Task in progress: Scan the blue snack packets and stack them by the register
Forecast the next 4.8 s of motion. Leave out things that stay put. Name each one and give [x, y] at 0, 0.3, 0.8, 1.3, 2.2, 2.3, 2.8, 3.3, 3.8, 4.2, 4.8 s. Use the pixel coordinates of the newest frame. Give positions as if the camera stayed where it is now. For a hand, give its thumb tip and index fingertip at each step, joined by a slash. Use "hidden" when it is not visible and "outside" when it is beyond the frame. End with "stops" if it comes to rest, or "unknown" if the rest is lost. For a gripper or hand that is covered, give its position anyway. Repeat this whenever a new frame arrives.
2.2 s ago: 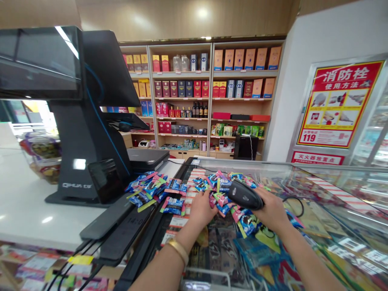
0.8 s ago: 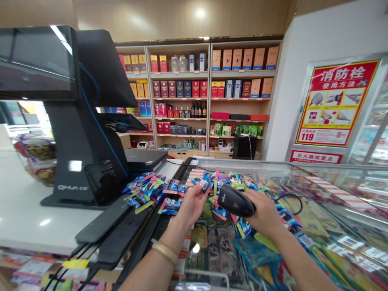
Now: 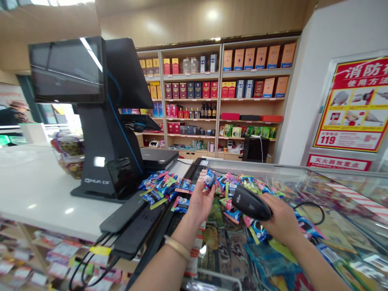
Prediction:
black barcode scanner: [250, 204] [253, 203] [257, 200] [259, 196] [247, 204] [245, 206] [245, 207] [244, 206] [246, 207] [249, 206] [255, 202]
blue and pink snack packet: [208, 179] [181, 178] hidden hidden hidden hidden hidden hidden hidden hidden hidden
blue and pink snack packet: [233, 215] [233, 215] [233, 215] [235, 212] [212, 189] [212, 188] [210, 186] [214, 188] [212, 187] [167, 173] hidden
left hand: [205, 182]/[205, 180] [186, 181]/[185, 176] [195, 182]/[194, 179] [230, 207]/[234, 198] [219, 192]/[214, 187] [217, 191]/[212, 186] [216, 191]/[211, 181] [217, 194]/[214, 183] [216, 191]/[213, 185] [174, 173]/[171, 176] [184, 174]/[182, 173]
right hand: [261, 211]/[253, 203] [262, 211]/[256, 204] [264, 207]/[260, 201] [267, 204]/[263, 197] [260, 212]/[252, 204] [258, 213]/[249, 206] [256, 213]/[249, 206] [256, 214]/[248, 207] [257, 214]/[250, 207] [261, 215]/[252, 206] [264, 209]/[257, 202]

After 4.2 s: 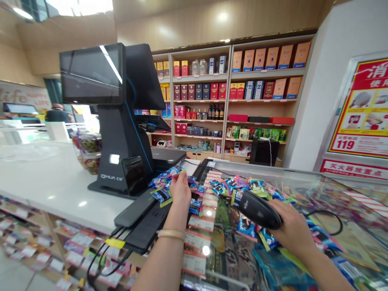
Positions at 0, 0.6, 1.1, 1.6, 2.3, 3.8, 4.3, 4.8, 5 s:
black barcode scanner: [259, 210] [265, 206] [271, 199] [271, 200] [257, 207] [265, 203] [263, 200] stops
blue and pink snack packet: [247, 228] [247, 228] [249, 227] [225, 191] [222, 189] [184, 197] stops
left hand: [183, 172]/[180, 175] [193, 174]/[191, 173] [254, 246]/[254, 217] [220, 184]/[228, 187] [218, 185]/[221, 182] [194, 182]/[198, 180] [226, 178]/[228, 177] [227, 194]/[229, 197] [227, 200]/[229, 201]
right hand: [272, 220]/[262, 210] [275, 215]/[268, 206] [278, 208]/[274, 200] [278, 208]/[274, 200] [270, 215]/[261, 206] [274, 212]/[268, 204] [272, 209]/[267, 203] stops

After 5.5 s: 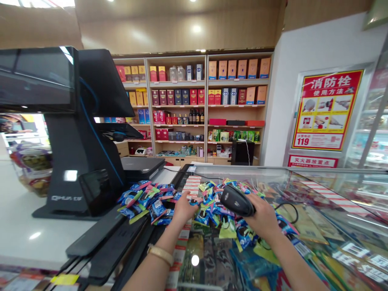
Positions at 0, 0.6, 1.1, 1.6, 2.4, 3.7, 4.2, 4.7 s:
black barcode scanner: [237, 201] [236, 205] [233, 206] [231, 207] [235, 206] [239, 200] [237, 203] [237, 203]
blue and pink snack packet: [194, 202] [191, 190] [197, 192] [199, 193] [159, 197] hidden hidden hidden
left hand: [195, 207]/[190, 193] [186, 188]/[190, 187] [190, 188]/[198, 187] [192, 190]/[203, 190] [158, 191]/[166, 188] [204, 190]/[205, 192] stops

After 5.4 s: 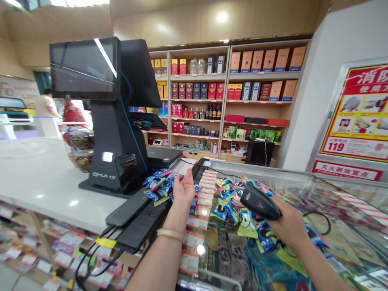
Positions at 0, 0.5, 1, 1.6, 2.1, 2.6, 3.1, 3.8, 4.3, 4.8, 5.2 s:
blue and green snack packet: hidden hidden [220, 199] [221, 184] [224, 185] [207, 175] [170, 174] stops
blue and pink snack packet: hidden hidden hidden [229, 214] [229, 214] [229, 214] [229, 214] [232, 215] [228, 194] [227, 185] [229, 186]
left hand: [180, 175]/[184, 170] [230, 210]/[226, 193] [218, 207]/[220, 190] [215, 183]/[221, 184] [217, 184]/[223, 185] [202, 174]/[209, 173] [179, 173]/[184, 167] [226, 222]/[240, 209] [228, 197]/[228, 195] [219, 184]/[220, 188] [220, 185]/[221, 189]

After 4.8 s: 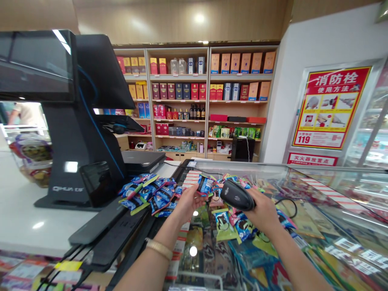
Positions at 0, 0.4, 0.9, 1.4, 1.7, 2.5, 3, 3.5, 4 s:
black barcode scanner: [237, 196] [237, 196] [239, 197] [240, 199] [240, 198] [238, 196] [239, 193] [237, 198] [234, 203]
blue and pink snack packet: [206, 185] [207, 186] [165, 171] [139, 202] [110, 237] stops
blue and green snack packet: [224, 225] [224, 225] [224, 225] [224, 225] [224, 225] [217, 209] [213, 200] [197, 189] [198, 193]
left hand: [199, 184]/[201, 189] [200, 185]/[202, 190] [165, 175]/[172, 175] [147, 176]/[150, 172] [150, 178]/[153, 172] unknown
right hand: [244, 202]/[241, 197] [244, 203]/[240, 198] [243, 204]/[241, 199] [242, 205]/[242, 199] [242, 206]/[241, 199] [244, 203]/[241, 198] [246, 201]/[242, 195] [243, 203]/[239, 198] [239, 209]/[238, 208]

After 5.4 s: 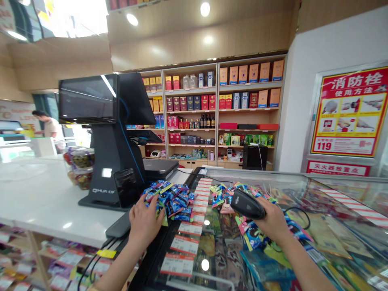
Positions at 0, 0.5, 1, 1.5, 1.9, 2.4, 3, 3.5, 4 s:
blue and pink snack packet: hidden hidden [215, 198] [212, 189] [215, 189] [193, 181] hidden hidden hidden
left hand: [159, 207]/[156, 196] [218, 209]/[220, 191] [215, 204]/[217, 195] [215, 192]/[211, 185] [218, 192]/[214, 185] [201, 181]/[197, 180] [171, 190]/[173, 187] [226, 220]/[227, 202] [218, 217]/[222, 211]

